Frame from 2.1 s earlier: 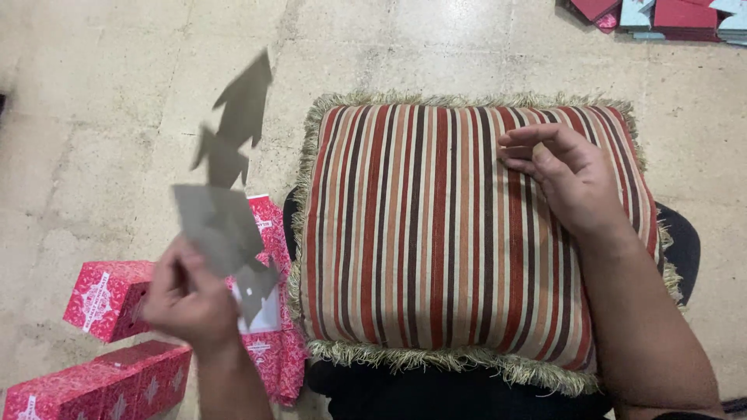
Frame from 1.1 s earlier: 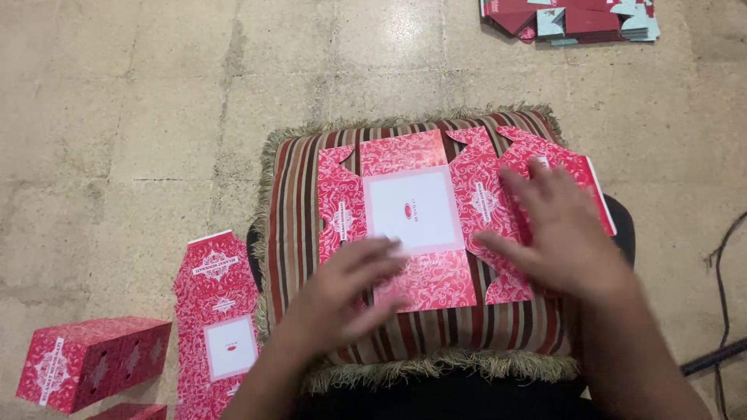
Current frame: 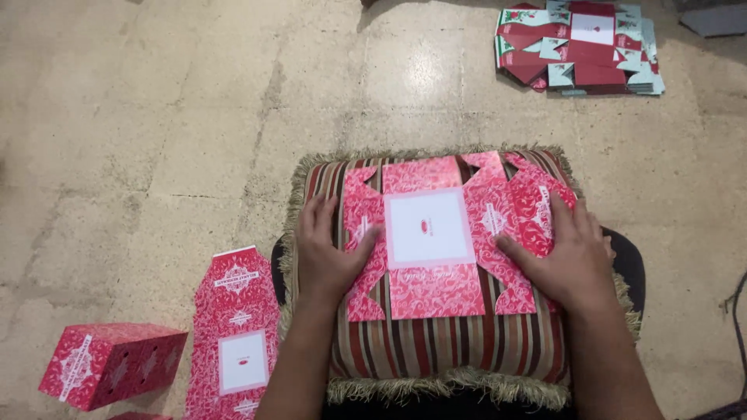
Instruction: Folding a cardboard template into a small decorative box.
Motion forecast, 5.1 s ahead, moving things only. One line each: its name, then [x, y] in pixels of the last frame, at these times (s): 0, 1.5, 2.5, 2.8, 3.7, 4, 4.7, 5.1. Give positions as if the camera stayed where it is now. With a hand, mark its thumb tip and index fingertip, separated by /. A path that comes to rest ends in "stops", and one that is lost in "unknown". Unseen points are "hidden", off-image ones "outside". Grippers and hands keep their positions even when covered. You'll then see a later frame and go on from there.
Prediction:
pink patterned cardboard box template: [449, 225] [459, 195] [458, 187] [450, 195] [462, 185] [467, 178] [475, 174] [481, 171]
left hand: [378, 229]/[335, 197] [412, 187]/[416, 178] [418, 188]/[417, 185] [396, 168]/[406, 179] [407, 185]/[403, 208] [407, 182]/[402, 202] [409, 198]/[401, 216] [413, 211]/[398, 228]
right hand: [500, 240]/[552, 192] [502, 215]/[487, 170] [495, 200]/[498, 183] [487, 204]/[490, 190] [497, 197]/[503, 176] [503, 192]/[510, 171] [512, 188]/[518, 170] [517, 186]/[521, 166]

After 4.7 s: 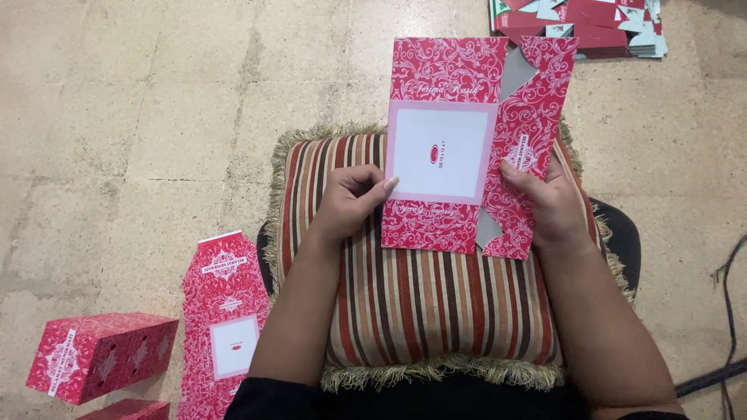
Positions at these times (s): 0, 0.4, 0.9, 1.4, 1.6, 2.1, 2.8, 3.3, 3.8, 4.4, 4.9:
pink patterned cardboard box template: [467, 152] [473, 148] [436, 175] [420, 177] [412, 181] [448, 179] [457, 187] [440, 191] [450, 196] [491, 154] [496, 129]
left hand: [396, 180]/[388, 199] [401, 194]/[385, 213] [400, 176]/[396, 187] [374, 174]/[374, 150] [377, 178]/[381, 155] [423, 189]/[411, 153] [412, 201]/[418, 145] [427, 193]/[446, 196] [444, 199]/[417, 139] [349, 174]/[380, 144] [427, 188]/[422, 191]
right hand: [507, 165]/[513, 146] [511, 163]/[516, 141] [491, 192]/[486, 146] [496, 177]/[507, 126] [474, 200]/[475, 146] [490, 205]/[468, 175] [493, 188]/[466, 175] [469, 197]/[455, 167] [480, 176]/[473, 179] [533, 154]/[533, 124] [536, 167]/[525, 131]

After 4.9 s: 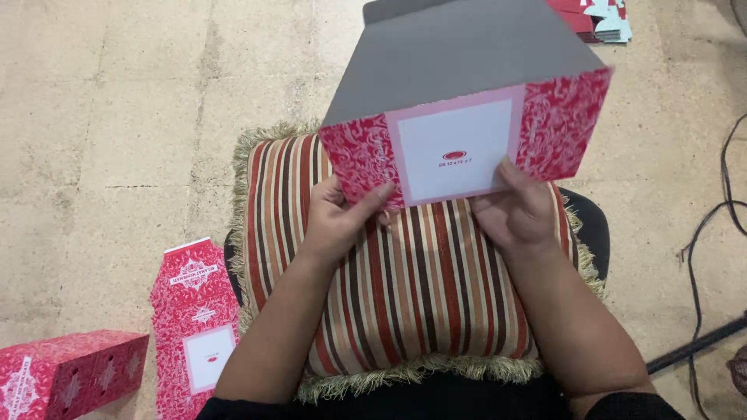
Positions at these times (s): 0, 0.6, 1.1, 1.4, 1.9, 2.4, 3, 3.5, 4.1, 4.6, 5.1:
pink patterned cardboard box template: [461, 128] [435, 198] [412, 182] [410, 179] [412, 165] [417, 158] [424, 144] [429, 135] [431, 135] [406, 169] [406, 175]
left hand: [393, 193]/[387, 196] [367, 205]/[355, 206] [353, 180]/[353, 172] [360, 173]/[358, 182] [362, 178]/[359, 196] [364, 191]/[363, 209] [377, 206]/[376, 218] [383, 217]/[379, 228] [393, 218]/[393, 222] [336, 168]/[342, 200] [321, 159]/[329, 193]
right hand: [504, 165]/[491, 128] [534, 202]/[524, 197] [459, 213]/[449, 186] [460, 211]/[449, 189] [465, 200]/[456, 177] [471, 193]/[462, 167] [485, 188]/[473, 157] [484, 187]/[476, 154] [473, 187]/[474, 151] [457, 204]/[447, 190] [462, 206]/[453, 188]

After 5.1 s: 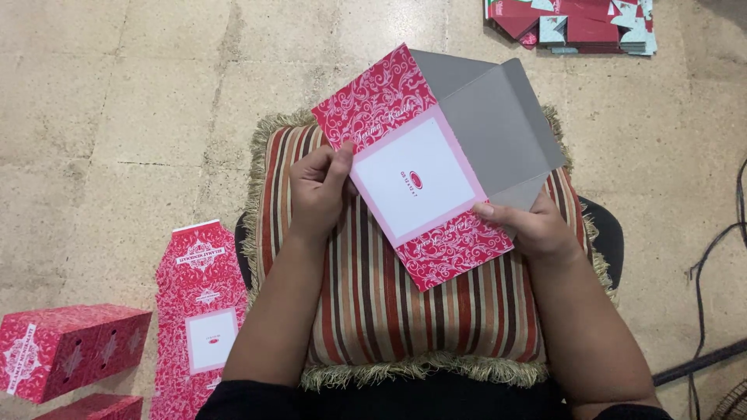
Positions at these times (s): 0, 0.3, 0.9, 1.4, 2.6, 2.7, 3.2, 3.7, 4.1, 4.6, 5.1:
pink patterned cardboard box template: [430, 168] [435, 160] [437, 160] [423, 160] [350, 188] [349, 187] [365, 187] [417, 183] [433, 210] [422, 208] [400, 175]
left hand: [346, 146]/[350, 181] [348, 147]/[351, 162] [362, 152]/[365, 177] [383, 168]/[385, 176] [302, 179]/[345, 171] [304, 181]/[344, 174] [333, 145]/[399, 147] [347, 149]/[415, 155] [389, 197]/[381, 195] [391, 184]/[379, 179] [369, 148]/[355, 145]
right hand: [483, 204]/[475, 186] [485, 205]/[477, 186] [488, 205]/[482, 184] [465, 214]/[456, 211] [415, 242]/[403, 175] [430, 216]/[436, 158] [445, 195]/[444, 192] [487, 160]/[487, 162] [487, 162]/[483, 182] [486, 158]/[481, 193] [461, 179]/[465, 205]

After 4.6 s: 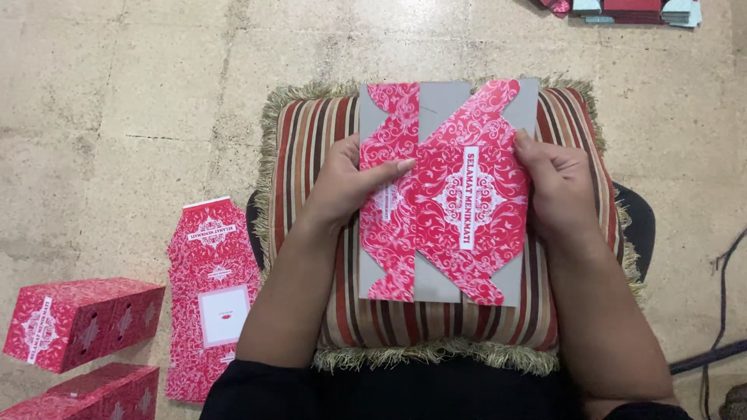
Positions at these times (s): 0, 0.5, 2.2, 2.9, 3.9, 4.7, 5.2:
pink patterned cardboard box template: [446, 190] [423, 154] [425, 246] [430, 213] [471, 170] stops
left hand: [414, 164]/[400, 158] [392, 124]/[376, 120] [353, 136]/[389, 119] [336, 140]/[356, 108] [380, 322]/[388, 211] [404, 215]/[388, 162] [424, 210]/[420, 189]
right hand: [518, 137]/[510, 175] [489, 159]/[493, 188] [746, 234]/[689, 123] [488, 287]/[474, 188] [460, 259]/[453, 225] [478, 197]/[479, 207] [474, 198]/[478, 177]

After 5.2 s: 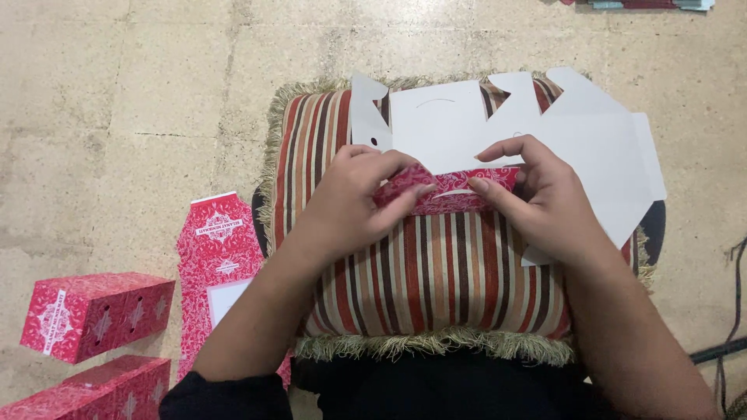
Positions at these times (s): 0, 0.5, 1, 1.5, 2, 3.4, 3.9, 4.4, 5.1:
pink patterned cardboard box template: [473, 152] [474, 147] [477, 144] [474, 145] [479, 145] [472, 193] [499, 181] [487, 194] [466, 148]
left hand: [425, 197]/[421, 176] [424, 187]/[416, 183] [446, 202]/[414, 191] [441, 193]/[413, 196] [452, 204]/[419, 192] [408, 161]/[421, 95] [424, 239]/[470, 172] [438, 244]/[483, 212] [473, 163]/[460, 176]
right hand: [476, 185]/[480, 164] [489, 176]/[483, 151] [486, 180]/[483, 189] [488, 179]/[487, 192] [485, 186]/[481, 187] [529, 186]/[517, 146] [532, 242]/[538, 169] [551, 201]/[540, 145] [485, 218]/[509, 204]

